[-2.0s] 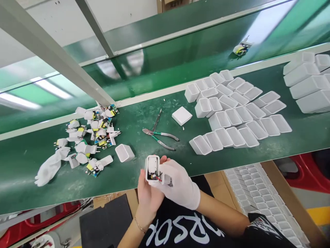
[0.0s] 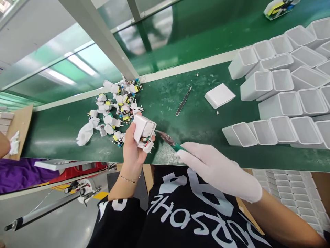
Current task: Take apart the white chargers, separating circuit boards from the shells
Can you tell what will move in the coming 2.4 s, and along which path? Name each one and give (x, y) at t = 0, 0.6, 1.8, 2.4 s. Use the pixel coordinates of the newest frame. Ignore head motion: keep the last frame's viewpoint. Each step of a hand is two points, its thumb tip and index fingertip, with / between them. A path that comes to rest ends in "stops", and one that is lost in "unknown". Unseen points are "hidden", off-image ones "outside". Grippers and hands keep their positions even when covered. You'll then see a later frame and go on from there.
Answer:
circuit board with white plug cap: (146, 141) (149, 141) (151, 143) (154, 141)
left hand: (138, 120)/(142, 118) (137, 123)/(140, 116) (142, 124)/(143, 118) (146, 124)/(144, 116)
right hand: (179, 150)/(195, 165) (179, 150)/(188, 163) (180, 151)/(193, 164) (182, 150)/(192, 165)

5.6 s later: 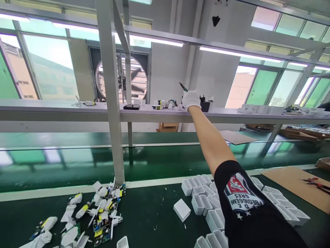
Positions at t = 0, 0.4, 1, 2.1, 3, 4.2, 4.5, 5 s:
white charger shell: hidden outside outside outside (177, 191) (177, 194) stops
green-handled cutting pliers: (185, 89) (179, 212) outside stops
white charger shell: (123, 243) (123, 243) (123, 243) (123, 243) (186, 191) stops
circuit board with white plug cap: hidden hidden hidden (125, 189) outside outside outside outside
white charger shell: hidden hidden hidden hidden hidden (186, 198) outside outside
right hand: (176, 97)/(181, 95) (180, 213)/(178, 218) (122, 215)/(130, 211) (129, 184)/(127, 189) outside outside/(217, 247) outside/(153, 238) outside

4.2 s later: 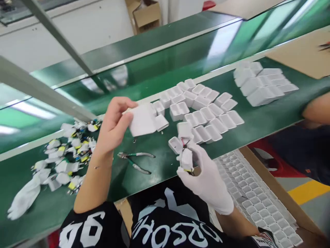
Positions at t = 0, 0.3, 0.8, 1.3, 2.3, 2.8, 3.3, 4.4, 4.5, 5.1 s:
circuit board with white plug cap: (186, 156) (129, 169) (117, 178) (117, 179) (132, 169) hidden hidden (135, 179) stops
white charger shell: (141, 120) (68, 203) (82, 229) (77, 238) (113, 184) (127, 178) (127, 178) (127, 180) stops
left hand: (132, 113)/(134, 110) (51, 197)/(64, 191) (70, 219)/(87, 210) outside/(88, 218) (89, 186)/(121, 178) (119, 171)/(130, 164) (121, 171)/(130, 169) (120, 173)/(130, 171) stops
right hand: (177, 167)/(182, 146) (127, 173)/(128, 152) (123, 167)/(110, 174) (120, 180)/(112, 177) (135, 180)/(131, 163) unknown

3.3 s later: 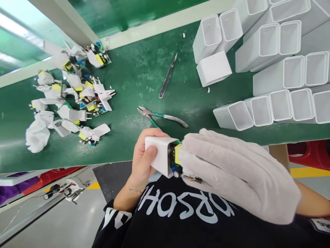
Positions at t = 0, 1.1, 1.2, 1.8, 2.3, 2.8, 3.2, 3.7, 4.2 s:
circuit board with white plug cap: hidden (174, 160) (174, 160) (172, 162) (173, 171) (174, 168) (167, 160) (151, 157) (133, 122)
white charger shell: (160, 155) (159, 156) (159, 157) (158, 159) (156, 163) (160, 161) (163, 160) (152, 156) (145, 138)
left hand: (153, 145)/(161, 139) (150, 147)/(159, 141) (150, 148)/(159, 141) (150, 148)/(160, 142) (148, 153)/(161, 146) unknown

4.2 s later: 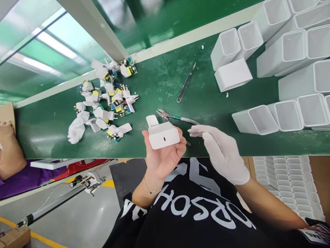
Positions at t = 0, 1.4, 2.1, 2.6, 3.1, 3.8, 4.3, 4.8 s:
green-handled cutting pliers: (174, 119) (190, 141) (185, 151) (182, 151) (220, 134) (187, 130) (185, 115) (185, 115)
circuit board with white plug cap: (153, 122) (147, 150) (158, 148) (162, 149) (190, 114) (157, 131) (157, 131) (161, 136)
white charger shell: (164, 136) (145, 151) (154, 147) (157, 149) (77, 207) (145, 146) (133, 151) (134, 154)
left hand: (144, 124)/(177, 132) (163, 163)/(148, 133) (162, 151)/(156, 130) (163, 152)/(162, 137) (106, 177)/(100, 161) (156, 150)/(148, 138) (145, 154)/(131, 141) (147, 155)/(132, 142)
right hand: (203, 136)/(191, 132) (194, 153)/(181, 152) (200, 165)/(198, 163) (189, 159)/(204, 167) (217, 142)/(230, 156) (196, 140)/(207, 145) (167, 133)/(175, 118) (168, 140)/(170, 135)

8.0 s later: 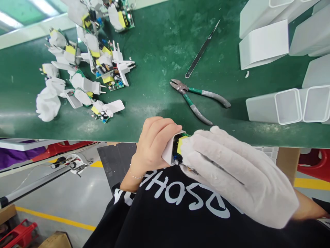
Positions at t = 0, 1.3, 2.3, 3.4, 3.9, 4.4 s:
circuit board with white plug cap: (181, 147) (179, 151) (180, 152) (163, 140) (158, 137) (162, 139)
white charger shell: (172, 147) (173, 152) (178, 153) (160, 136) stops
left hand: (187, 147)/(183, 129) (199, 163)/(186, 135) (202, 183)/(193, 138) (173, 147)/(155, 128) (173, 150)/(161, 130) (178, 146)/(162, 127)
right hand: (206, 173)/(183, 161) (199, 169)/(184, 137) (172, 155)/(167, 130) (213, 124)/(192, 120) (216, 124)/(193, 125) (222, 119)/(198, 123)

